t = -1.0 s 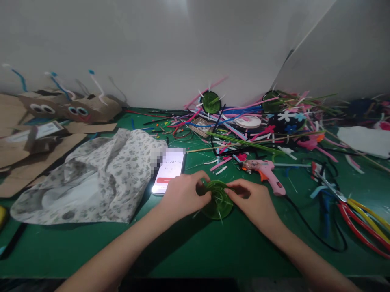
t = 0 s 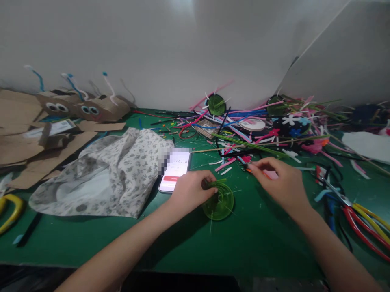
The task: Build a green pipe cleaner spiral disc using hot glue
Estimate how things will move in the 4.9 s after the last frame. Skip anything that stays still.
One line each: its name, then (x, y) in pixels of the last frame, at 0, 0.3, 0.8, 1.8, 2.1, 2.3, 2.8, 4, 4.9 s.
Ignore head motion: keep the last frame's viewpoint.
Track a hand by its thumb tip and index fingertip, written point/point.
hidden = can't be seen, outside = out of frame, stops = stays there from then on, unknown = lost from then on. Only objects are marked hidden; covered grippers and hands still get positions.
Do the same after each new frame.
green pipe cleaner spiral disc: (218, 200) (218, 200) (219, 201) (224, 204) (224, 209) (227, 201) (226, 199) stops
left hand: (216, 190)/(214, 185) (216, 189)/(214, 185) (216, 189)/(215, 184) (222, 175)/(218, 173) (222, 175)/(213, 177) (227, 185)/(220, 180) (220, 196)/(221, 183) (215, 166)/(221, 162) (219, 189)/(222, 174)
right hand: (252, 168)/(255, 168) (266, 170)/(268, 173) (239, 189)/(235, 177) (244, 208)/(234, 206) (249, 224)/(243, 227) (245, 199)/(236, 197) (239, 187)/(234, 184) (239, 191)/(231, 189) (240, 191)/(232, 188)

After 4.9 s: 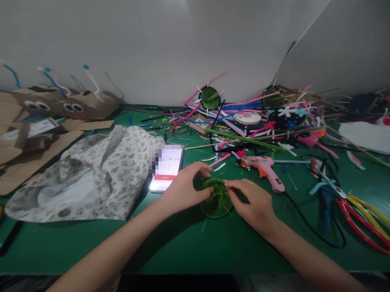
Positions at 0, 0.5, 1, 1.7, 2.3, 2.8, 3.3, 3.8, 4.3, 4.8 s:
left hand: (211, 187)/(213, 172) (211, 188)/(216, 176) (213, 190)/(215, 176) (211, 190)/(213, 178) (211, 189)/(211, 180) (215, 191)/(214, 177) (213, 192)/(217, 181) (212, 190)/(217, 184) (211, 188)/(217, 183) (211, 188)/(214, 183)

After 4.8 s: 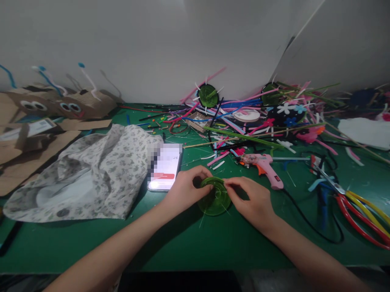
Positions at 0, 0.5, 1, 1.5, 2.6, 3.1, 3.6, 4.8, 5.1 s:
pink hot glue gun: (263, 163) (263, 163) (261, 163) (249, 169) (250, 170) (250, 170) (250, 170) (261, 165) (261, 165)
right hand: (231, 185)/(224, 183) (251, 166)/(256, 165) (257, 169)/(266, 162) (251, 176)/(251, 165) (253, 177)/(255, 172) (251, 177)/(256, 171) (249, 177)/(257, 172) (232, 182)/(223, 179) (229, 184)/(221, 179)

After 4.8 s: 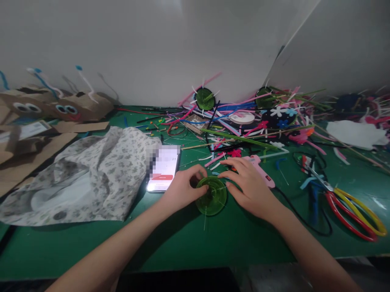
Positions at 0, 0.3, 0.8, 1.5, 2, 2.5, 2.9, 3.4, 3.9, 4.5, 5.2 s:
pink hot glue gun: (255, 165) (255, 165) (255, 165) (252, 165) (246, 168) (244, 169) (244, 169) (245, 170) (244, 170) (247, 169) (267, 159)
left hand: (206, 187)/(206, 181) (205, 187)/(210, 176) (206, 187)/(214, 180) (206, 187)/(213, 180) stops
right hand: (229, 181)/(220, 179) (226, 184)/(218, 179) (229, 181)/(222, 176) (246, 172)/(258, 164) (248, 178)/(258, 174) (247, 179)/(256, 177) (247, 179)/(256, 177) (248, 179)/(258, 178) (247, 180)/(259, 178) (250, 178)/(261, 178) (265, 156)/(270, 156)

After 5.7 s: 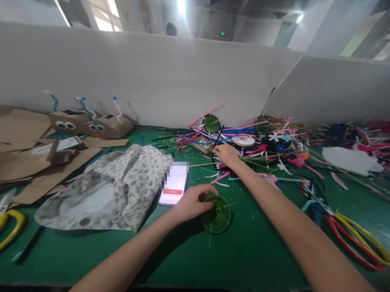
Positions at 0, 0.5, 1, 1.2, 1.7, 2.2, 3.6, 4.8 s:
green pipe cleaner spiral disc: (216, 214) (216, 215) (222, 207) (224, 206) stops
long green pipe cleaner: (250, 161) (293, 118) (287, 208) (290, 210) (281, 206) stops
right hand: (212, 152)/(214, 148) (290, 137)/(290, 115) (245, 192)/(243, 193) (243, 195)/(240, 196) (246, 196)/(242, 196) (247, 195)/(242, 194) (250, 193)/(242, 193) (245, 194)/(242, 195)

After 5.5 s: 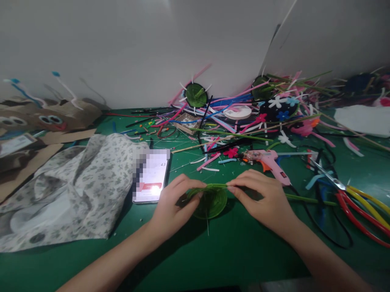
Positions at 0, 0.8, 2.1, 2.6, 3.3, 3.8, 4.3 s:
long green pipe cleaner: (283, 196) (283, 196) (279, 207) (276, 204) (276, 205) (266, 197) (288, 206)
right hand: (233, 187)/(228, 188) (232, 189)/(227, 189) outside (247, 153)/(248, 147) unknown

